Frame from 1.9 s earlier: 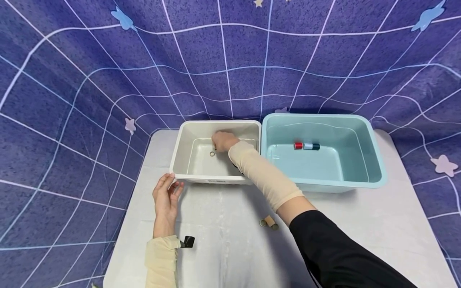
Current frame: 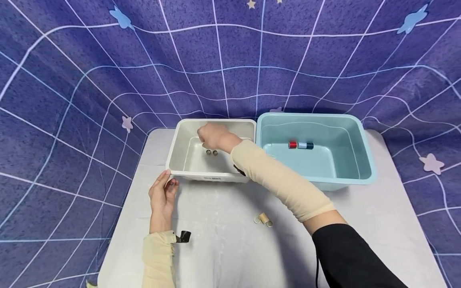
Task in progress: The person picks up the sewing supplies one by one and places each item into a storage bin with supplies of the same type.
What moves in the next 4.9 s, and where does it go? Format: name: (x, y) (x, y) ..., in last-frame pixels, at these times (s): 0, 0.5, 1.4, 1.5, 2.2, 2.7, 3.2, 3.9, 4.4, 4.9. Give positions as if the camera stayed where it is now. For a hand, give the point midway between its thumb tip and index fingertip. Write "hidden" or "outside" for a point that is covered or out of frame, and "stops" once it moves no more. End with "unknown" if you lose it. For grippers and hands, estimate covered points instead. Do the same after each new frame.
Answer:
right hand: (201, 144) (199, 152) (201, 186) (202, 191) (218, 200) (232, 206) (243, 212) (250, 220) (250, 220) (246, 218)

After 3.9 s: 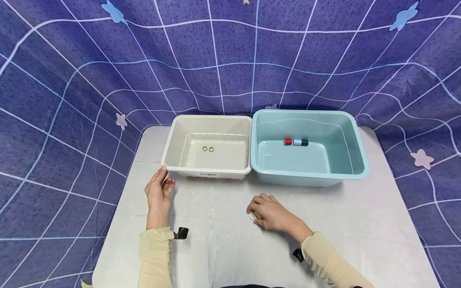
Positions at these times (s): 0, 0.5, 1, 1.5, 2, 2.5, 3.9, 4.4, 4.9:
gold metal ring: (253, 216) (252, 216) (249, 212) (245, 208) (239, 202) (228, 197) (206, 146) (204, 134) (207, 134)
left hand: (160, 167) (162, 168) (161, 171) (160, 173) (157, 175) (156, 178) (157, 172) stops
right hand: (246, 217) (246, 217) (242, 214) (238, 210) (232, 205) (221, 199) (200, 148) (199, 137) (202, 136)

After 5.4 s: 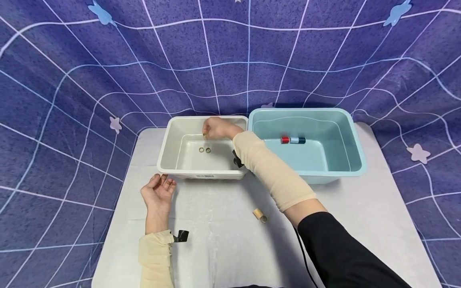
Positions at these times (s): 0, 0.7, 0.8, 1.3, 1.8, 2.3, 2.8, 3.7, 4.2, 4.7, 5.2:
gold metal ring: (205, 135) (205, 141) (206, 142) hidden hidden hidden hidden hidden hidden (214, 151) (214, 151)
left hand: (154, 177) (153, 172) (153, 171) (160, 170) stops
right hand: (200, 136) (202, 140) (203, 141) (208, 141) (207, 143) (206, 144) (207, 144) (197, 150) (201, 160) (207, 172) (213, 192)

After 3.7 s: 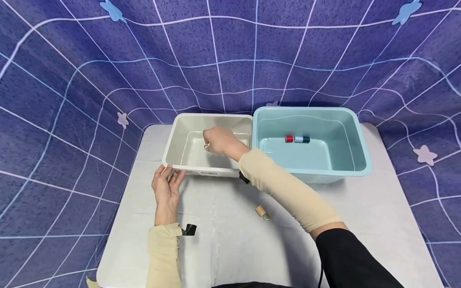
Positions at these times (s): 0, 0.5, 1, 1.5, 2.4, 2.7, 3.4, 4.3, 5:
yellow thread spool: (260, 210) (260, 210) (260, 210) (260, 210) (260, 210) (260, 210) (259, 206) (257, 195) (266, 176)
right hand: (202, 146) (206, 157) (212, 168) (217, 188) (244, 204) (249, 207) (251, 209) (249, 198) (260, 179)

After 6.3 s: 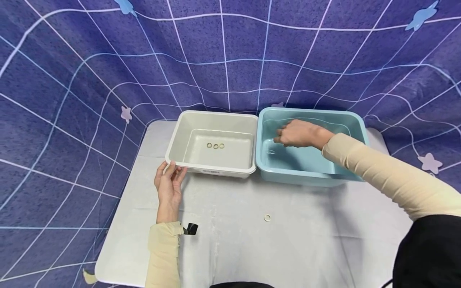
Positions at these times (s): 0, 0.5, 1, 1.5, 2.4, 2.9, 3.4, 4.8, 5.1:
right hand: (277, 145) (275, 142) (276, 144) (278, 144) (282, 141) (287, 141) (290, 144) (279, 201) (270, 211)

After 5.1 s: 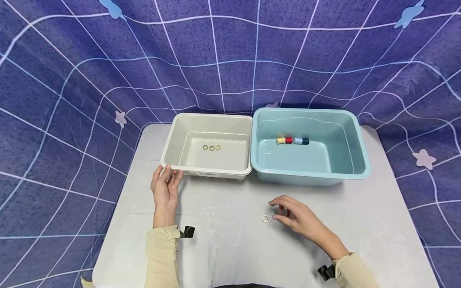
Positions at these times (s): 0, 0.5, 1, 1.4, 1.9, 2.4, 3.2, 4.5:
gold metal ring: (265, 218) (265, 218) (265, 220) (254, 213) (231, 187) (210, 160) (204, 142) hidden
right hand: (266, 211) (264, 220) (259, 220) (248, 214) (225, 188) (203, 161) (201, 141) (207, 143)

